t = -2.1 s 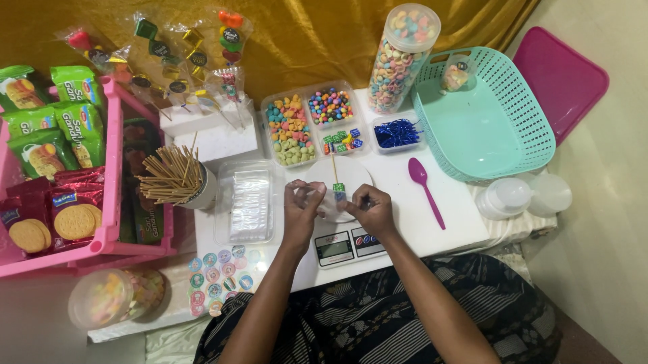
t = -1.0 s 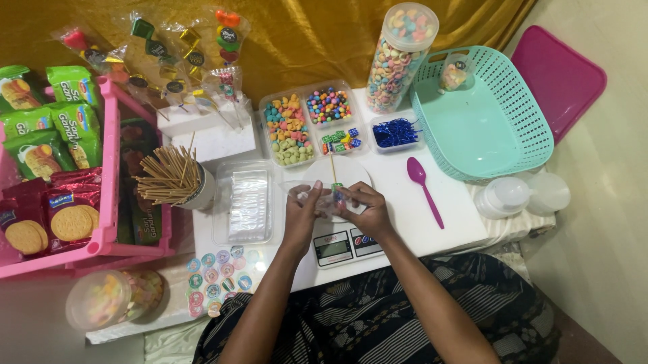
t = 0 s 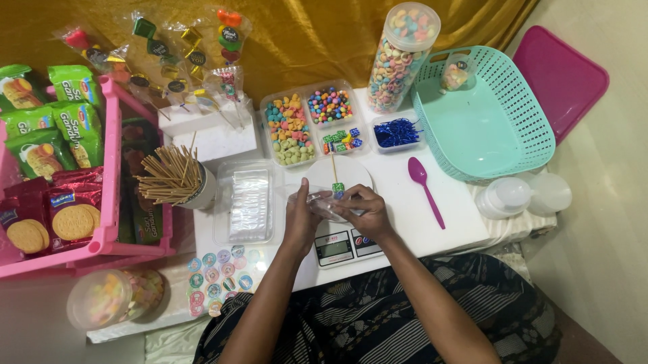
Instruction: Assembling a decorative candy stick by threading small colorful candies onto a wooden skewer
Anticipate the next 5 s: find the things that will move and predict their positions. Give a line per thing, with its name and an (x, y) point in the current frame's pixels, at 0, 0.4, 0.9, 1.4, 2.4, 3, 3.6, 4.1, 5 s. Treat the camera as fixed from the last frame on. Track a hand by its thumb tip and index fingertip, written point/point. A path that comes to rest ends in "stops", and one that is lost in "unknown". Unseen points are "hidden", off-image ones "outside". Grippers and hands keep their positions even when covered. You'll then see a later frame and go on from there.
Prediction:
small clear plastic bag: (323, 204) (327, 205) (317, 202) (315, 201) (320, 197) (319, 198) (313, 196) (313, 195) (322, 203)
left hand: (306, 178)/(313, 191) (313, 180)/(314, 192) (300, 179)/(296, 184) (308, 186)/(301, 189) (307, 188)/(298, 184) (299, 183)/(294, 189) (305, 178)/(297, 185) (293, 177)/(290, 183) (309, 182)/(300, 187)

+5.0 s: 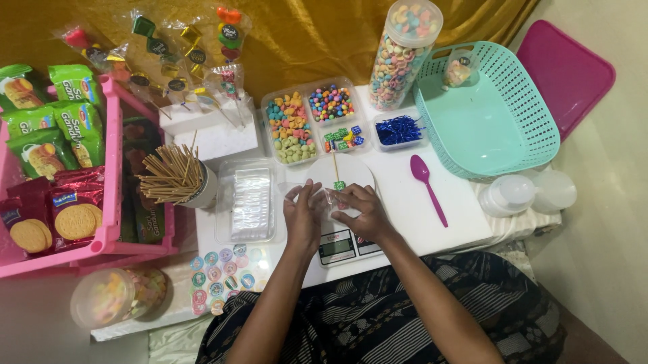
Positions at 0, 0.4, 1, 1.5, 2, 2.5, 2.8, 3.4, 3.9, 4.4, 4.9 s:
wooden skewer with red, blue and green dice candies: (339, 185) (339, 185) (339, 185) (339, 185) (339, 185) (341, 195) (343, 202) (353, 202) stops
small clear plastic bag: (324, 201) (321, 201) (316, 201) (309, 202) (309, 202) (306, 201) (304, 201) (305, 196) (314, 190) stops
left hand: (311, 180)/(302, 186) (305, 181)/(296, 187) (293, 185)/(290, 181) (289, 190)/(288, 182) (291, 190)/(288, 183) (287, 189)/(284, 181) (282, 190)/(277, 179) (277, 190)/(275, 178) (289, 188)/(280, 174) stops
right hand: (329, 215)/(327, 193) (330, 212)/(327, 193) (346, 206)/(337, 205) (362, 190)/(360, 175) (357, 192)/(351, 174) (350, 198)/(341, 186) (347, 206)/(344, 193) (355, 210)/(356, 197) stops

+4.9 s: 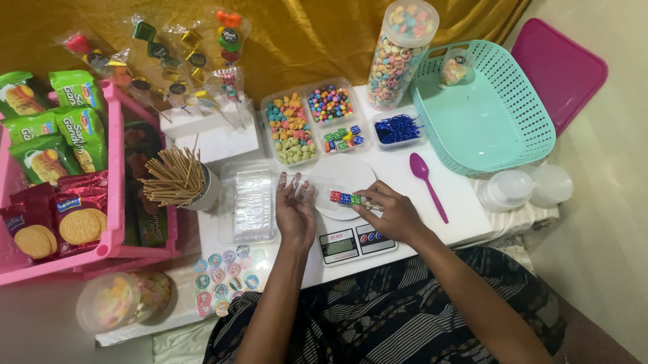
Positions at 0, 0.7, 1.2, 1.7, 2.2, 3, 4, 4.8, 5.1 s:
wooden skewer with red, blue and green dice candies: (354, 200) (344, 201) (342, 200) (342, 199) (340, 196) (339, 191) (342, 189) (332, 187) (327, 186)
small clear plastic bag: (315, 187) (330, 193) (336, 194) (342, 197) (340, 197) (338, 190) (341, 191) (334, 191) (330, 189)
left hand: (290, 188)/(286, 174) (312, 190)/(309, 173) (320, 193)/(313, 174) (328, 192)/(323, 169) (316, 184)/(333, 174) (326, 180)/(331, 167) (349, 191)/(343, 173) (342, 187)/(337, 185) (337, 182)/(330, 174)
right hand: (356, 208)/(355, 196) (346, 210)/(345, 198) (346, 207)/(349, 195) (354, 207)/(365, 188) (347, 211)/(350, 192) (345, 201)/(348, 198) stops

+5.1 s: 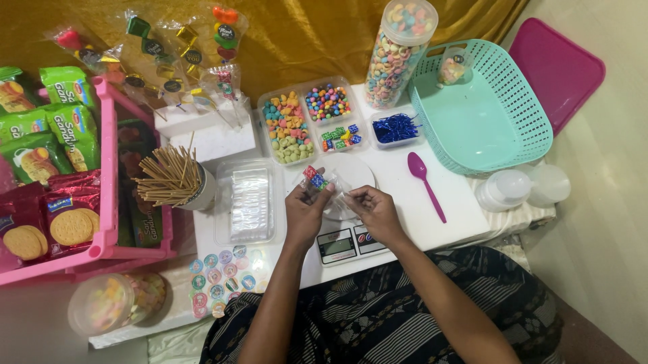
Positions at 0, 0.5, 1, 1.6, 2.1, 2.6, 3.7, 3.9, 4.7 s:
wooden skewer with red, blue and green dice candies: (325, 186) (310, 182) (322, 187) stops
small clear plastic bag: (328, 189) (313, 184) (325, 189) stops
left hand: (334, 182)/(328, 174) (318, 178)/(309, 169) (328, 183)/(317, 174) (325, 183)/(313, 175) (331, 181)/(325, 185) (330, 183)/(320, 176) (331, 185)/(321, 177) (331, 183)/(324, 179) (330, 186)/(326, 191)
right hand: (346, 200)/(347, 195) (367, 202)/(364, 195) (328, 210)/(332, 207) (330, 205)/(337, 209) (323, 205)/(331, 205) (333, 198)/(334, 193) (330, 200)/(332, 191) (335, 196)/(333, 191) (335, 196)/(335, 194)

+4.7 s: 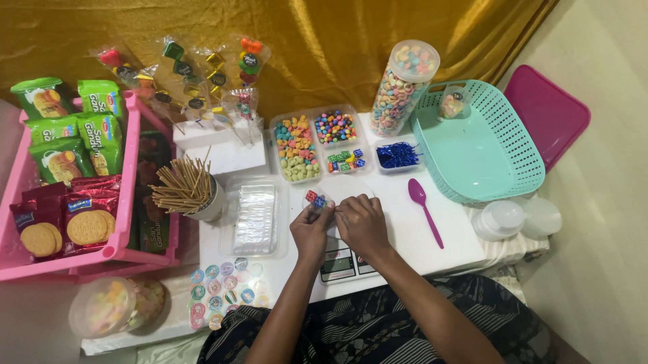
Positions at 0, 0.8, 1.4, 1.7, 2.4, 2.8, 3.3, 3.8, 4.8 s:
wooden skewer with red, blue and green dice candies: (327, 206) (329, 207) (330, 207) (331, 208) (339, 198) (337, 202) (334, 204) (325, 202) (317, 203)
small clear plastic bag: (327, 204) (329, 205) (330, 205) (331, 206) (340, 197) (338, 201) (336, 204) (331, 206) (325, 207)
left hand: (333, 204)/(328, 209) (335, 204)/(331, 204) (336, 204)/(331, 204) (338, 204)/(331, 203) (346, 206)/(343, 201) (345, 208)/(343, 207) (342, 208)/(345, 209) (336, 206)/(339, 203) (326, 203)/(332, 202)
right hand: (338, 214)/(338, 212) (334, 220)/(338, 213) (339, 215)/(340, 215) (341, 215)/(340, 216) (348, 210)/(345, 209) (346, 212)/(344, 213) (349, 215)/(342, 210) (355, 215)/(348, 198) (348, 215)/(355, 212)

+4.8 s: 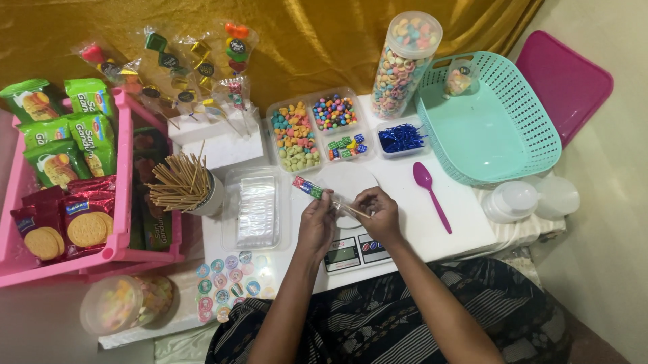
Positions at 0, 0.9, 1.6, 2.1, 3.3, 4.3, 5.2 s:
right hand: (350, 204)/(357, 201) (350, 201)/(354, 196) (350, 201)/(356, 196) (351, 200)/(356, 192) (349, 202)/(354, 198) (338, 216)/(342, 213) (341, 213)/(342, 203)

